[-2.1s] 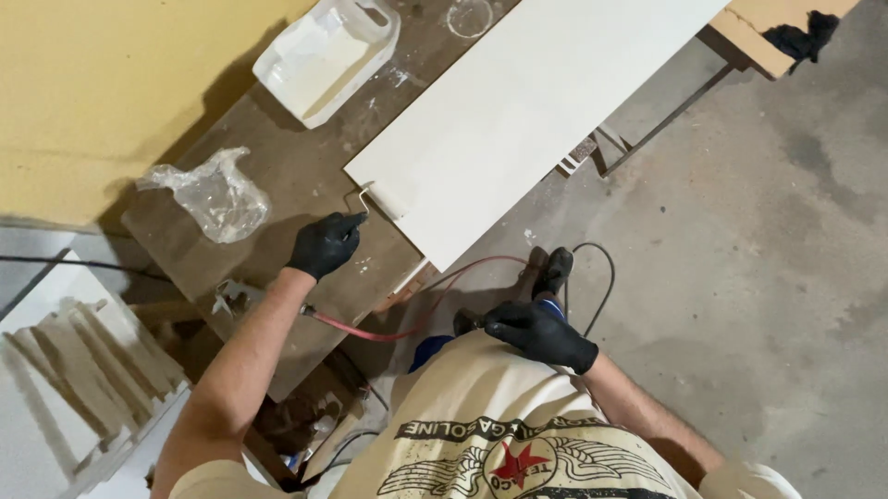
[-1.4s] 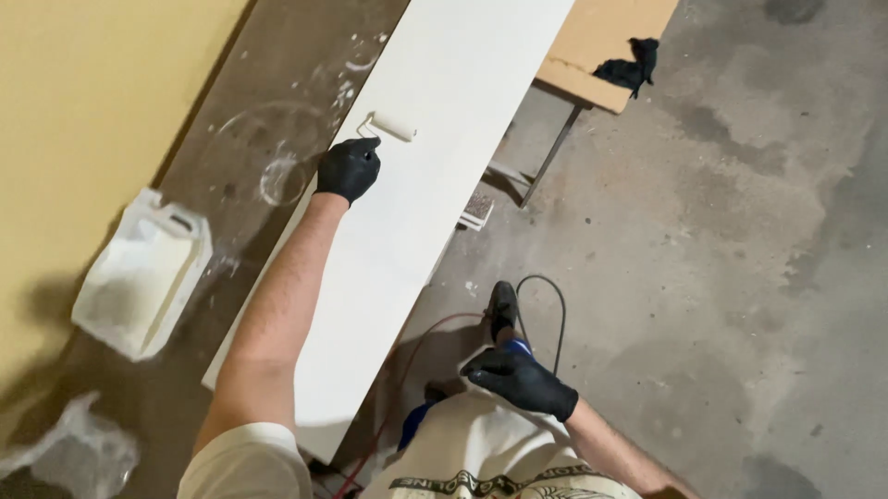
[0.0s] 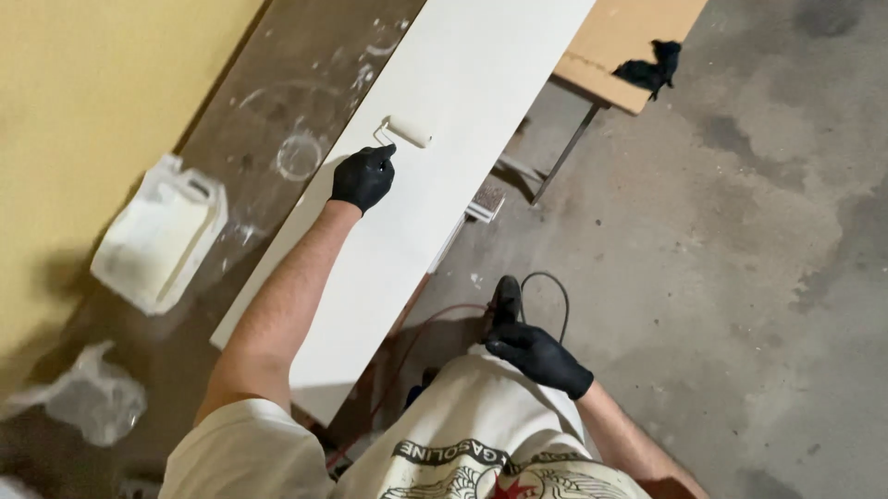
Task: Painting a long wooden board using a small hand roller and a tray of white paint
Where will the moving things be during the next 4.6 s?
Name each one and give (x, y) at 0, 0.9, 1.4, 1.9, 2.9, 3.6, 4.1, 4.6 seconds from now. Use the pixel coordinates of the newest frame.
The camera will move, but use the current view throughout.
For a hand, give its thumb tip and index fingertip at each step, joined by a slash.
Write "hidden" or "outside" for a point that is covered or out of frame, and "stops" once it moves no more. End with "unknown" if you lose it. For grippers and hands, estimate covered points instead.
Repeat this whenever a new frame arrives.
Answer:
small white paint roller: (405, 133) (284, 378) (334, 284) (446, 94) (500, 11) (334, 302) (299, 385) (362, 273)
left hand: (386, 161)/(395, 150) (260, 419)/(267, 401) (314, 316)/(323, 301) (427, 116)/(434, 103) (480, 30)/(487, 24) (316, 338)/(325, 321) (274, 428)/(282, 407) (340, 305)/(350, 290)
right hand: (489, 345)/(485, 340) outside/(365, 490) (387, 463)/(391, 457) (495, 349)/(490, 351) (551, 312)/(540, 313) (415, 449)/(415, 438) (372, 485)/(379, 463) (412, 439)/(414, 433)

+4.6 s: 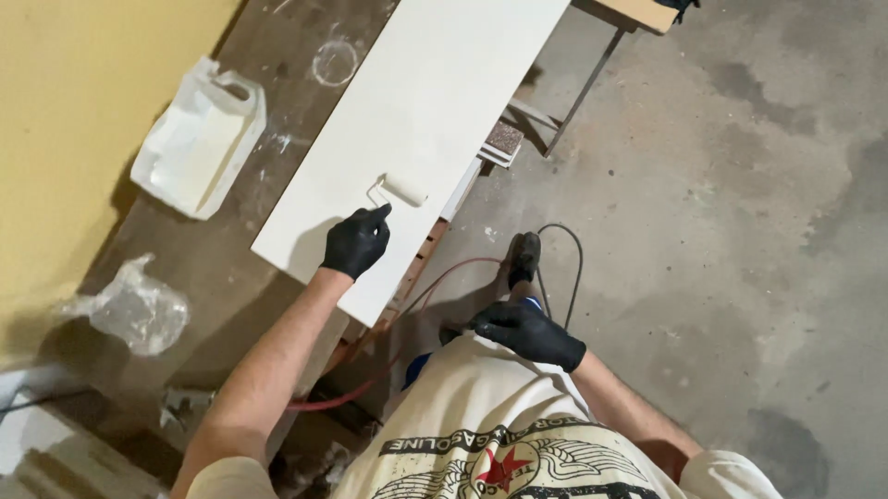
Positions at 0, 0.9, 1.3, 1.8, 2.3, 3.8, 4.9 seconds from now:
small white paint roller: (402, 191) outside outside (455, 127) (361, 301) outside (500, 81)
left hand: (382, 223)/(391, 209) outside outside (438, 159)/(445, 142) (346, 336)/(354, 316) outside (480, 101)/(489, 93)
right hand: (471, 325)/(470, 323) (612, 207)/(600, 209) (610, 207)/(599, 211) (530, 285)/(528, 281) (462, 381)/(460, 373) (601, 220)/(588, 229) (560, 266)/(553, 266)

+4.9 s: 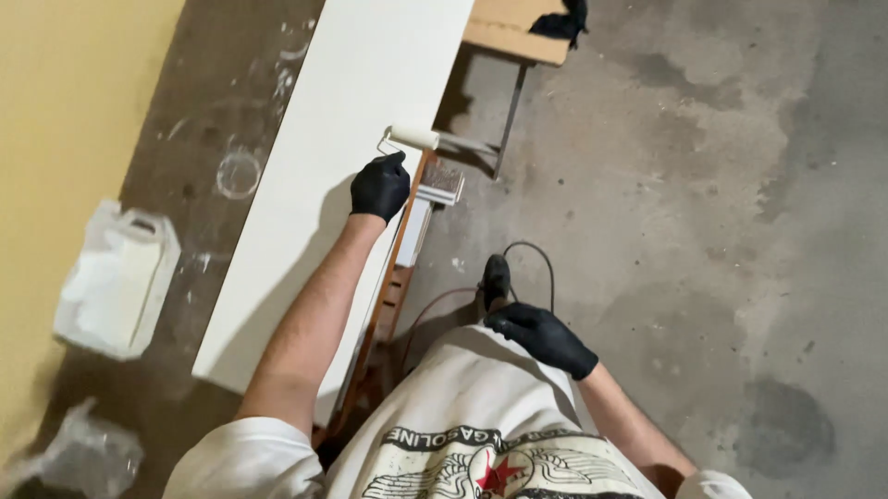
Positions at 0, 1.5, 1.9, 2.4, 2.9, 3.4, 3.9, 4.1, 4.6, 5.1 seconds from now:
small white paint roller: (411, 139) (396, 144) outside outside outside outside outside (430, 24) (351, 244) (317, 400)
left hand: (395, 162)/(403, 151) (378, 182)/(384, 165) (444, 21)/(449, 6) outside outside (436, 5)/outside (431, 10)/outside (417, 58)/(421, 44) (339, 285)/(343, 266) (309, 449)/(310, 423)
right hand: (493, 321)/(490, 318) (447, 356)/(445, 353) (499, 228)/(494, 233) (517, 176)/(511, 177) (525, 158)/(523, 170) (522, 148)/(521, 154) (517, 166)/(515, 178) (504, 178)/(501, 185) (447, 320)/(445, 316) (424, 440)/(432, 432)

